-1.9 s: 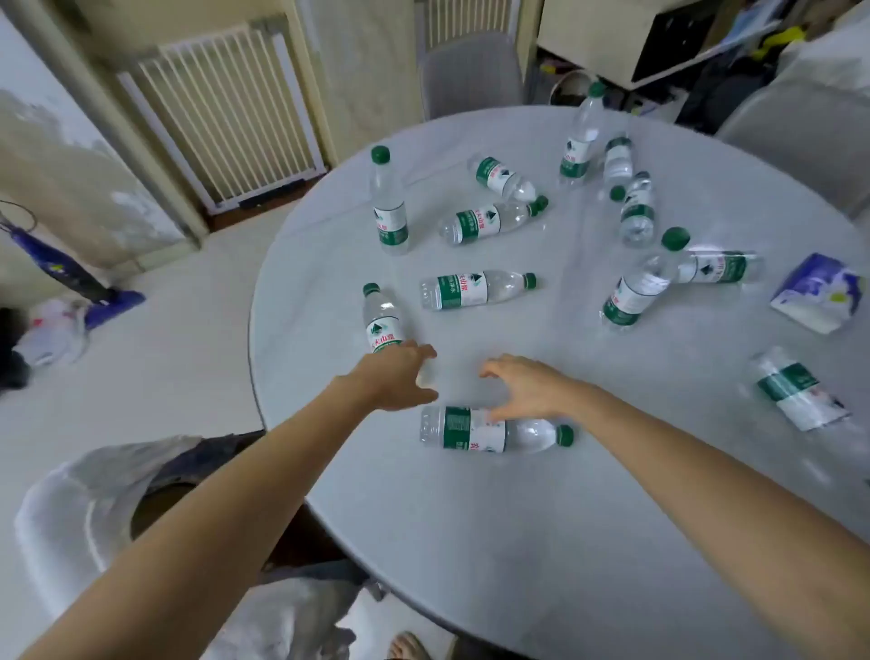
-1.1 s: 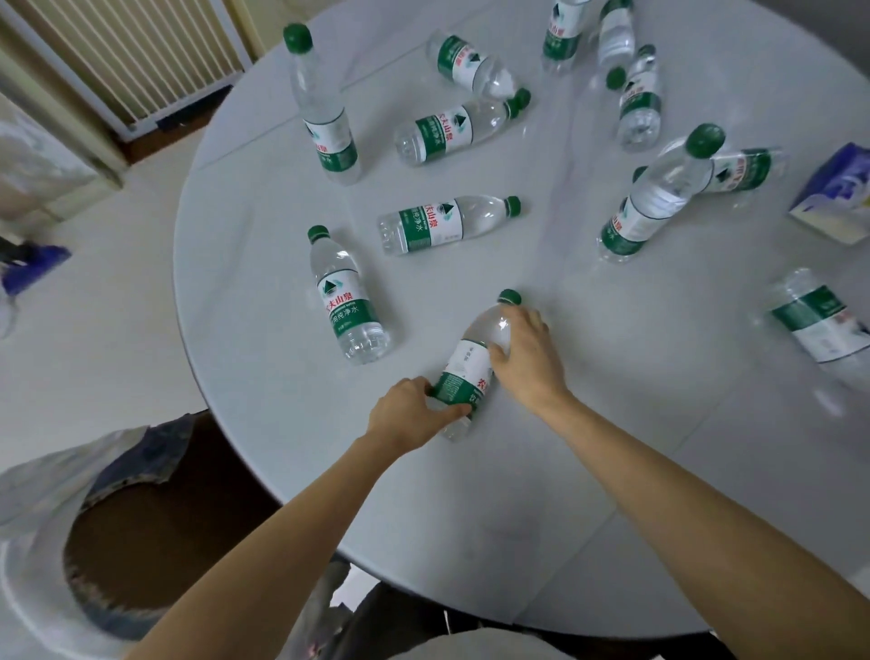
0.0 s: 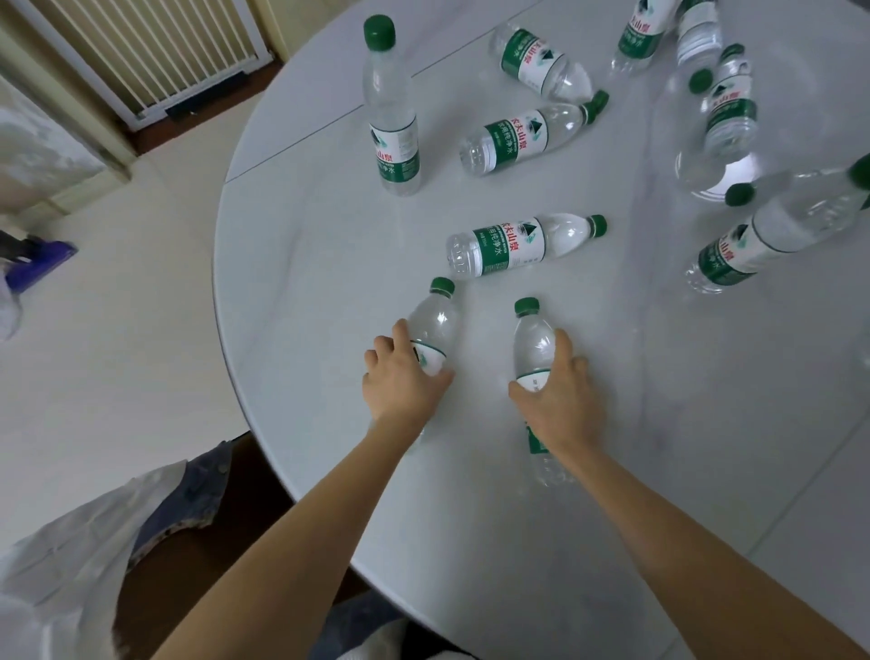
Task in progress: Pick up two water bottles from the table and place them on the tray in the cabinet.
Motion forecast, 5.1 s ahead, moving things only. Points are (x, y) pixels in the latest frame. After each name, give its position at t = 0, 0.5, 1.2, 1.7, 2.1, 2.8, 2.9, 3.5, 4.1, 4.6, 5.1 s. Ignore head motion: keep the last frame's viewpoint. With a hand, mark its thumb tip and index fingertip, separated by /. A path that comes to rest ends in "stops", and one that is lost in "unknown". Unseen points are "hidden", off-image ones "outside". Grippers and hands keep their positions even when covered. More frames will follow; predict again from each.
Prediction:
clear water bottle with green cap: (538, 388) (548, 455) outside hidden hidden hidden hidden hidden hidden hidden hidden
clear water bottle with green cap: (424, 351) (414, 485) hidden hidden hidden hidden hidden hidden hidden hidden hidden
left hand: (446, 368)/(403, 325) (441, 452)/(402, 428) unknown
right hand: (515, 384)/(560, 336) (509, 450)/(525, 416) outside unknown

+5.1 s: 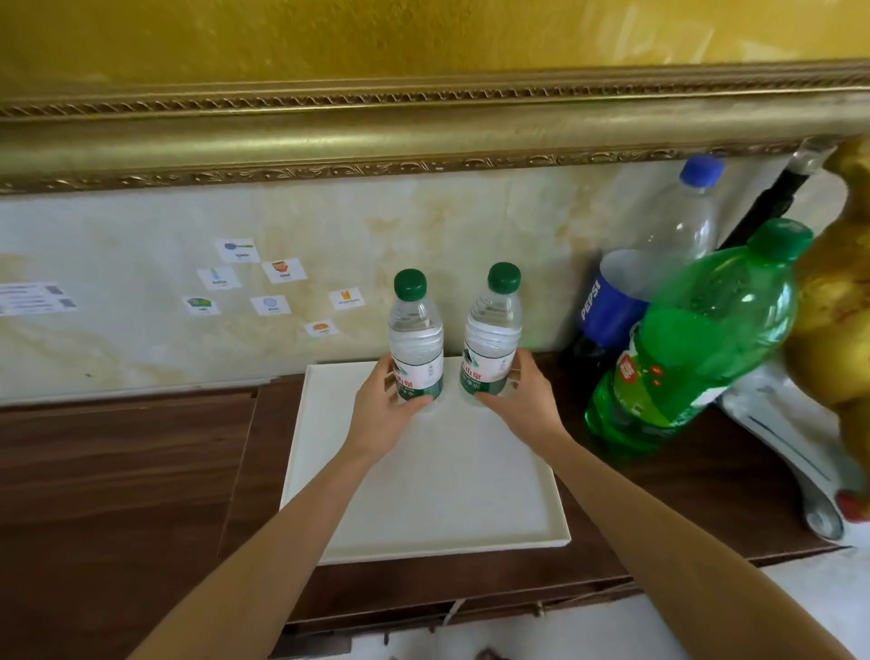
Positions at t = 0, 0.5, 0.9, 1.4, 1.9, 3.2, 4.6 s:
clear water bottle with green cap: (491, 337) (506, 317) (506, 318) (507, 317) (511, 317) hidden hidden
clear water bottle with green cap: (416, 342) (420, 338) (447, 321) (452, 319) (455, 318) hidden hidden
left hand: (432, 398)/(410, 357) (432, 398)/(411, 356) (458, 377)/(433, 338) (463, 376)/(434, 338) (390, 420)/(387, 401) unknown
right hand: (470, 393)/(496, 359) (487, 376)/(511, 344) (487, 379)/(513, 347) (487, 379)/(513, 348) (507, 402)/(512, 385) unknown

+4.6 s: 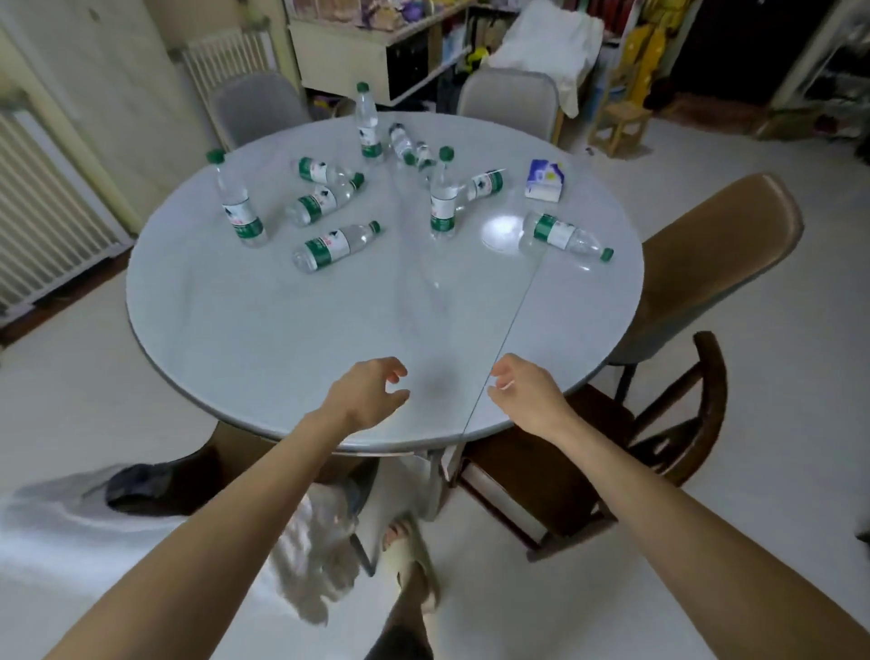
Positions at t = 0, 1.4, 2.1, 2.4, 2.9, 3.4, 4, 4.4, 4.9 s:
clear water bottle with green cap: (336, 246) (338, 235) (390, 236) (446, 231) (585, 348) outside hidden hidden hidden
clear water bottle with green cap: (443, 195) (423, 214) (454, 224) (504, 228) (665, 419) hidden hidden hidden hidden
left hand: (408, 390)/(404, 373) (358, 242)/(333, 215) (403, 230)/(388, 235) (453, 220)/(456, 232) (621, 339)/(612, 362) outside unknown
right hand: (490, 386)/(493, 376) (411, 220)/(421, 224) (443, 232)/(444, 238) (498, 224)/(494, 242) (682, 398)/(641, 411) unknown

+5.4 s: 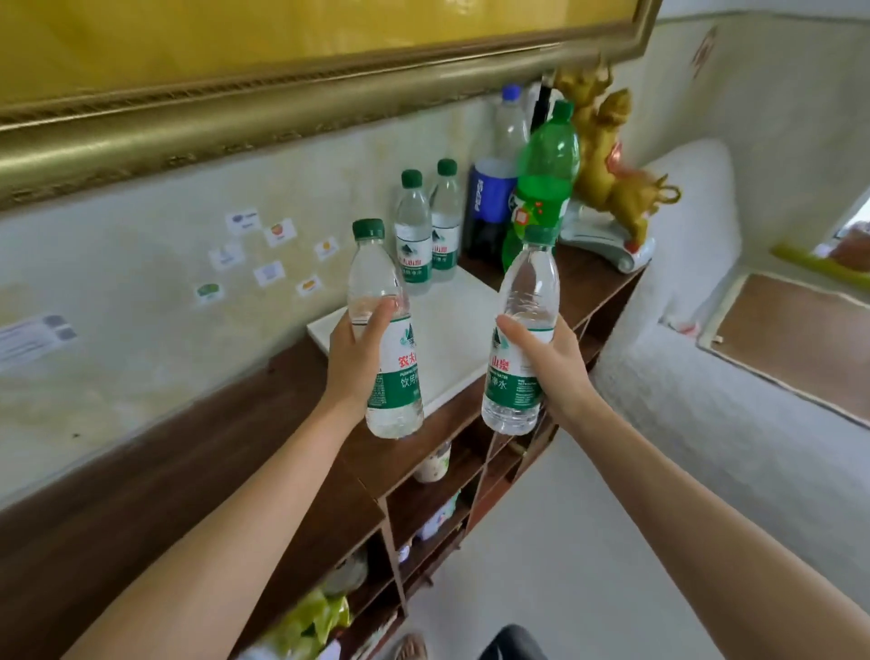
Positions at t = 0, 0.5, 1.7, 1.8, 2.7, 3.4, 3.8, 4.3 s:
clear water bottle with green cap: (383, 332) (419, 257) (439, 251) (437, 251) (436, 249) (435, 248) (439, 248) hidden
clear water bottle with green cap: (522, 335) (496, 234) (473, 231) (473, 230) (468, 234) (467, 233) (470, 233) hidden
left hand: (394, 304)/(399, 309) (428, 255)/(408, 242) (460, 286)/(428, 270) (459, 288)/(425, 272) (453, 289)/(423, 278) (454, 291)/(421, 279) (455, 322)/(438, 315) outside
right hand: (498, 321)/(511, 308) (475, 246)/(483, 225) (467, 271)/(470, 244) (466, 273)/(469, 245) (466, 283)/(468, 257) (467, 285)/(471, 258) (485, 284)/(479, 274) (566, 625)/(533, 618)

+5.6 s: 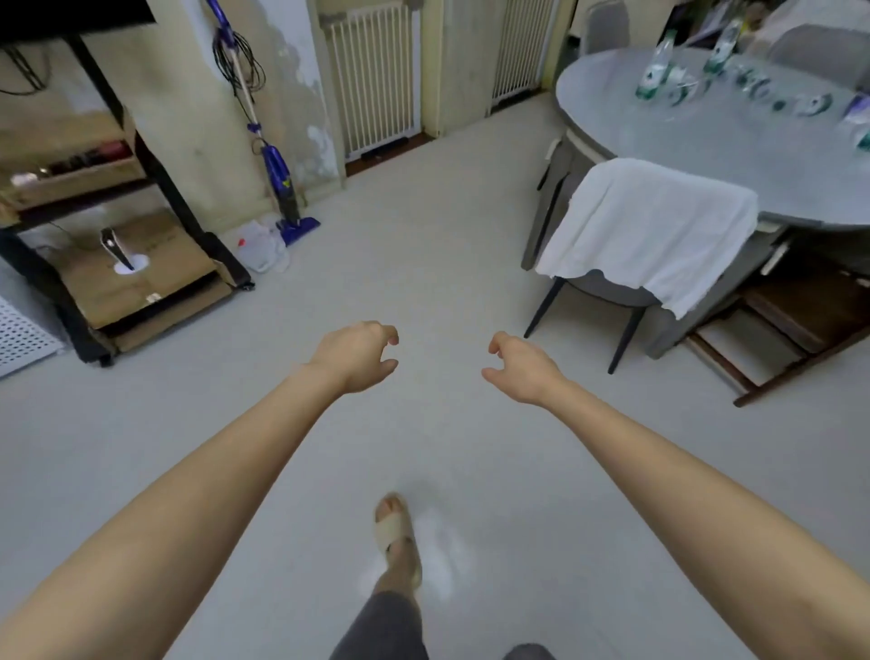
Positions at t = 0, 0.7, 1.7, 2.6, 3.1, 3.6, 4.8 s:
clear water bottle with green cap: (655, 69) (655, 69) (655, 69) (675, 75) (671, 84) (664, 79) (466, 122)
clear water bottle with green cap: (688, 90) (688, 90) (688, 90) (684, 97) (672, 113) (662, 96) (508, 130)
left hand: (393, 357)/(393, 337) (481, 128)/(485, 124) (588, 68)/(594, 71) (688, 76)/(683, 80) (672, 98)/(691, 98) (675, 76)/(679, 84) (503, 106)/(513, 118)
right hand: (485, 366)/(494, 349) (524, 141)/(533, 141) (612, 78)/(629, 82) (668, 68)/(678, 75) (670, 77)/(675, 86) (672, 70)/(670, 83) (479, 113)/(470, 131)

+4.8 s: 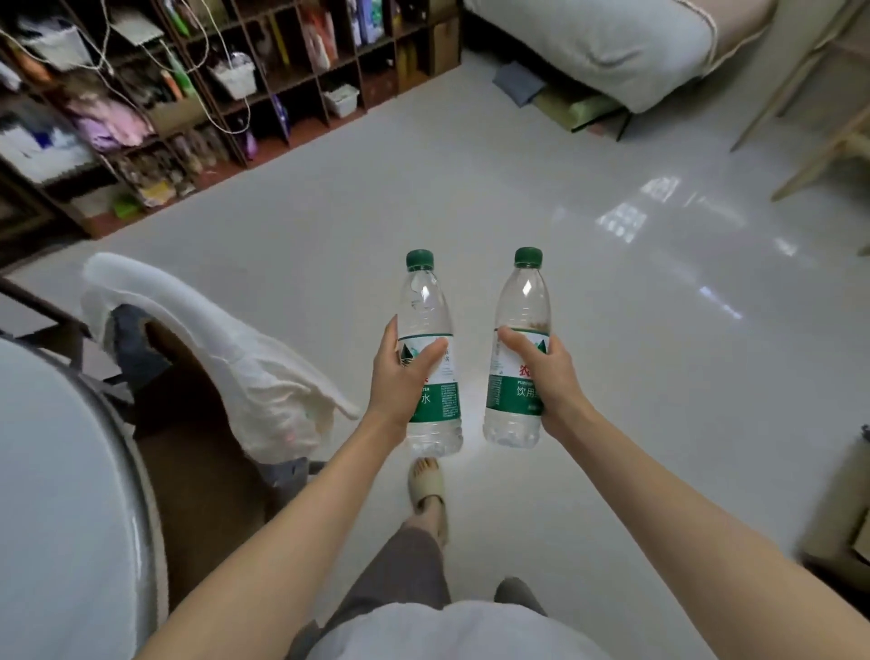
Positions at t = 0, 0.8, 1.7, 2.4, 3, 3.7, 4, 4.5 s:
clear water bottle with green cap: (518, 350) (560, 47) outside outside outside outside outside outside
clear water bottle with green cap: (428, 354) (506, 24) outside outside outside outside outside outside
left hand: (445, 343)/(428, 320) (512, 42)/(499, 40) outside outside outside outside outside outside
right hand: (496, 334)/(507, 330) (546, 56)/(555, 66) outside outside outside outside outside outside

